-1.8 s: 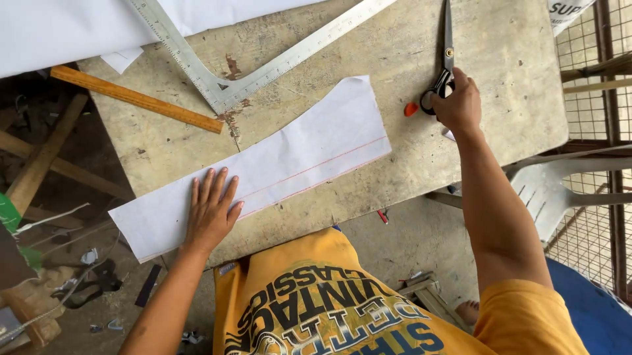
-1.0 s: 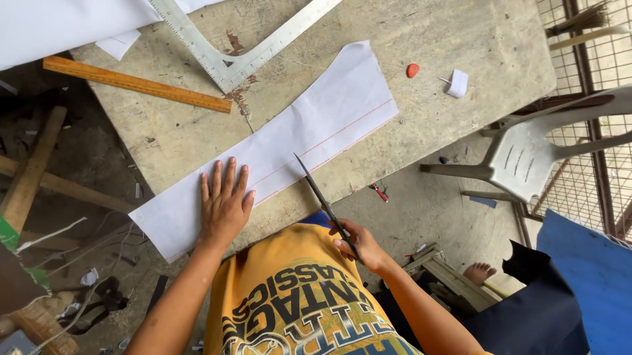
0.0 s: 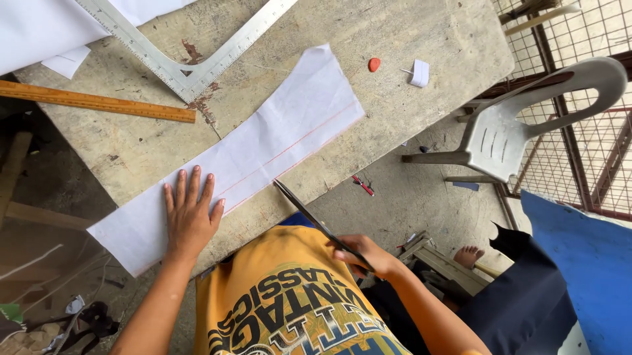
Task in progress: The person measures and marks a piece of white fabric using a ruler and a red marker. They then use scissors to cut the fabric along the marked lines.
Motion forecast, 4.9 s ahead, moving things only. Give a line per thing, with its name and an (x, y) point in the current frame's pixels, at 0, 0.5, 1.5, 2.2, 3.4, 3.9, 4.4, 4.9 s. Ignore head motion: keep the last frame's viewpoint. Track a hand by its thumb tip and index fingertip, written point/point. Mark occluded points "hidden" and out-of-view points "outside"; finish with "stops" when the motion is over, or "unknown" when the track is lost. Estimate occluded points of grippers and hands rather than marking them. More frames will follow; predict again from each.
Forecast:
black-handled tailor's scissors: (324, 230) (386, 214) (376, 172) (362, 175) (336, 175) (325, 171) (317, 170) (312, 168)
curved white fabric panel with red lines: (240, 166) (225, 170) (219, 144) (224, 147) (239, 152) (239, 158) (242, 172) (246, 159)
left hand: (222, 200)/(212, 177) (239, 175)/(231, 157) (316, 193)/(319, 188) (319, 184)/(327, 187) (341, 187)/(347, 190) (348, 190)/(354, 198) (349, 192)/(356, 205) (340, 184)/(345, 192)
right hand: (332, 250)/(330, 252) (393, 242)/(379, 233) (405, 185)/(394, 184) (390, 191)/(377, 184) (357, 190)/(358, 190) (348, 185)/(350, 184) (341, 185)/(341, 180) (337, 183)/(335, 179)

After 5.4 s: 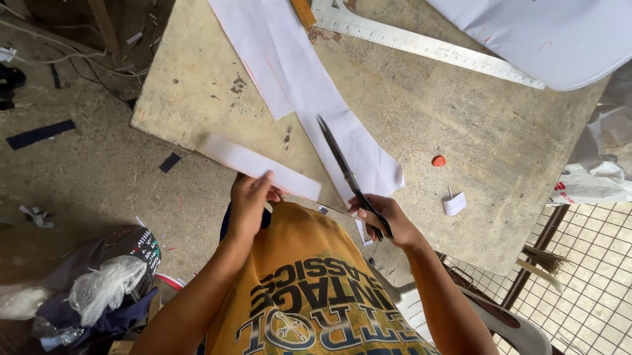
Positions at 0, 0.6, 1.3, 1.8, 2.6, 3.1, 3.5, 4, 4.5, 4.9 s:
black-handled tailor's scissors: (351, 179) (370, 145) (377, 94) (336, 168) (336, 181) (337, 188) (336, 189) (337, 192) (333, 200) (337, 196)
narrow white fabric strip: (262, 168) (295, 170) (310, 152) (248, 45) (296, 59) (294, 56) (293, 55) (296, 54) outside (293, 28)
left hand: (274, 175)/(277, 175) (291, 171)/(297, 181) (271, 163)/(266, 165) (252, 67)/(249, 84) (300, 80)/(301, 94) (301, 81)/(304, 93) (301, 83)/(297, 103) (302, 84)/(297, 107) (295, 89)/(299, 60) (303, 103)/(300, 98)
right hand: (356, 207)/(350, 201) (344, 186)/(347, 176) (360, 141)/(363, 135) (330, 222)/(319, 205) (331, 251)/(315, 211) (326, 255)/(317, 218) (324, 248)/(319, 217) (322, 243)/(323, 229) (323, 258)/(321, 231) (322, 255)/(322, 229)

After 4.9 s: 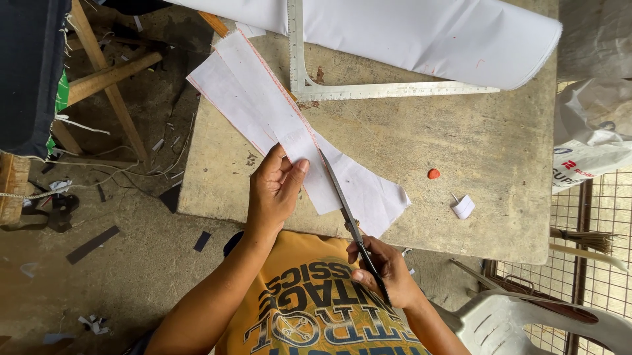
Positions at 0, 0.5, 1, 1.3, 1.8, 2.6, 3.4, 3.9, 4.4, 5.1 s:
narrow white fabric strip: (284, 120) (298, 126) (301, 136) (311, 137) (307, 139) (312, 152) (316, 166) (325, 179) (329, 187) (334, 198)
left hand: (304, 164)/(301, 161) (317, 175)/(304, 187) (320, 175)/(313, 154) (324, 178)/(324, 154) (324, 179)/(325, 154) (313, 165)/(315, 155) (304, 154)/(301, 174) (311, 166)/(304, 192) (318, 179)/(311, 202) (326, 195)/(315, 217)
right hand: (352, 272)/(347, 253) (357, 272)/(347, 247) (357, 270)/(347, 251) (364, 274)/(347, 248) (355, 268)/(348, 248) (355, 266)/(349, 254) (351, 265)/(350, 260) (357, 268)/(346, 247) (357, 264)/(348, 245) (357, 264)/(347, 240)

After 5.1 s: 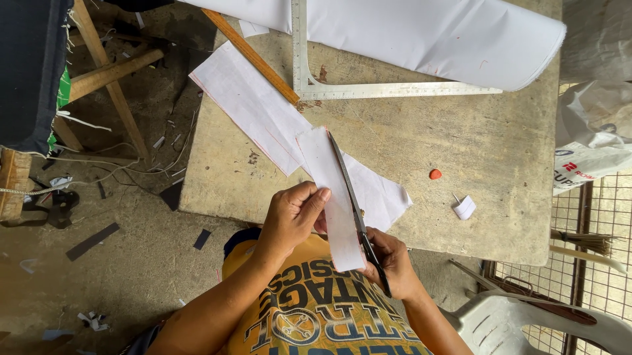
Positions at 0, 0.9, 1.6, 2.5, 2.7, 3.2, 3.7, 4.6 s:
black-handled tailor's scissors: (357, 213) (342, 222) (343, 223) (361, 201) (352, 185) (349, 176) (340, 178) (339, 195)
narrow white fabric strip: (335, 197) (264, 184) (262, 176) (290, 203) (297, 174) (289, 179) (300, 182) (280, 144)
left hand: (327, 194)/(316, 216) (261, 173)/(255, 182) (255, 168)/(247, 178) (283, 187)/(288, 193) (284, 162)/(287, 162) (307, 207)/(312, 207) (321, 212)/(315, 222) (297, 139)/(304, 138)
right hand: (358, 263)/(347, 240) (360, 272)/(340, 249) (359, 273)/(338, 247) (349, 245)/(347, 230) (338, 229)/(337, 214) (336, 218)/(338, 210) (333, 221)/(335, 211) (342, 250)/(328, 220)

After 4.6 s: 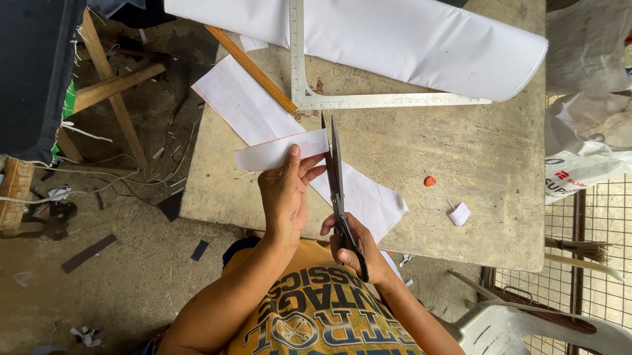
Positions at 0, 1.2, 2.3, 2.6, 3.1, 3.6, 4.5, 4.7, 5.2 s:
black-handled tailor's scissors: (338, 200) (360, 193) (342, 207) (339, 205) (337, 205) (338, 205) (343, 207) stops
narrow white fabric strip: (281, 151) (293, 160) (277, 138) (285, 142) stops
left hand: (298, 146)/(304, 145) (311, 168)/(317, 171) (307, 142)/(313, 152) (312, 146)/(318, 151) (313, 146)/(319, 155) (315, 145)/(322, 161) (320, 153)/(323, 160) (320, 153)/(322, 169) (319, 155)/(318, 175)
right hand: (341, 253)/(327, 225) (342, 232)/(340, 222) (346, 265)/(325, 236) (339, 267)/(321, 237) (337, 263)/(321, 236) (339, 259)/(324, 233) (343, 267)/(327, 236) (344, 264)/(328, 236) (346, 266)/(332, 242)

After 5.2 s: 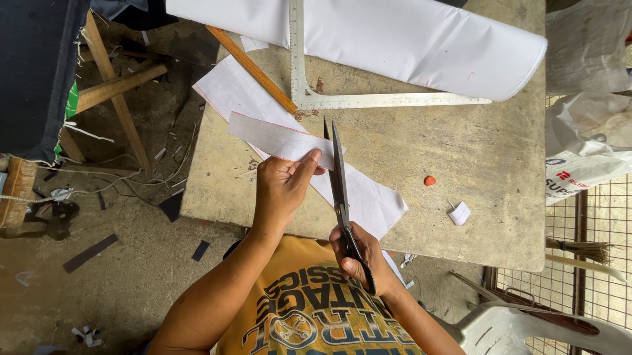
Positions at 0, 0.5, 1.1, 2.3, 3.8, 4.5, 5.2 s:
black-handled tailor's scissors: (342, 209) (343, 209) (345, 214) (343, 214) (343, 219) (364, 174) (356, 167)
narrow white fabric strip: (282, 141) (281, 138) (289, 138) (294, 139) (283, 120) (297, 170) (269, 190)
left hand: (318, 153)/(317, 173) (320, 159)/(317, 171) (324, 168)/(319, 184) (316, 168)/(288, 175) (308, 159)/(302, 172) (306, 176)/(311, 183) (226, 180)/(232, 173)
right hand: (345, 263)/(332, 240) (348, 265)/(333, 240) (351, 271)/(335, 243) (349, 268)/(337, 247) (341, 265)/(340, 254) (344, 212)/(344, 202) (339, 205)/(342, 200)

